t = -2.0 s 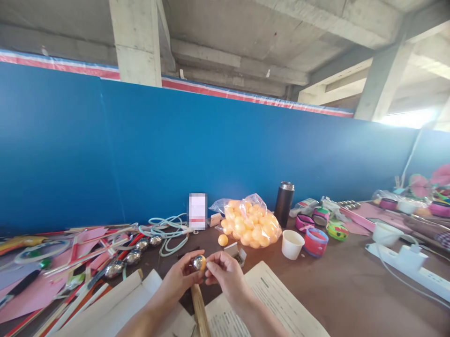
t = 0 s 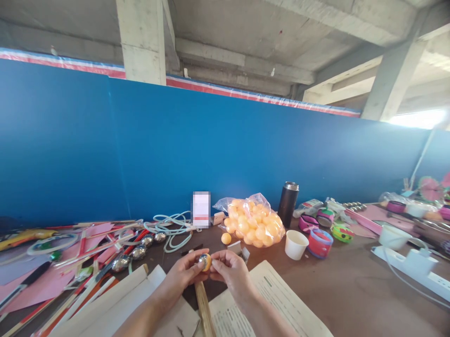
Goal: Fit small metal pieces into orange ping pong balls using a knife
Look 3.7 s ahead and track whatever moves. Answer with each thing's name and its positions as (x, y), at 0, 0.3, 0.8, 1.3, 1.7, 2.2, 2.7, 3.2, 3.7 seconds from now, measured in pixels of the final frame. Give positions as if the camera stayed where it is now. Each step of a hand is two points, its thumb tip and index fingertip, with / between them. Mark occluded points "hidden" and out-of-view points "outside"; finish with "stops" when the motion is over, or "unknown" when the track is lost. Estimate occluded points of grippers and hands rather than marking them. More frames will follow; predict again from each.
left hand: (204, 260)/(210, 250) (204, 261)/(209, 251) (205, 261)/(210, 251) (207, 265)/(211, 251) (207, 266)/(212, 254) (207, 267)/(213, 254) (208, 268)/(213, 255) (208, 268)/(213, 256) (210, 271)/(214, 256)
right hand: (212, 259)/(213, 258) (214, 257)/(214, 258) (214, 256)/(214, 260) (214, 260)/(216, 264) (215, 260)/(217, 263) (215, 259)/(216, 264) stops

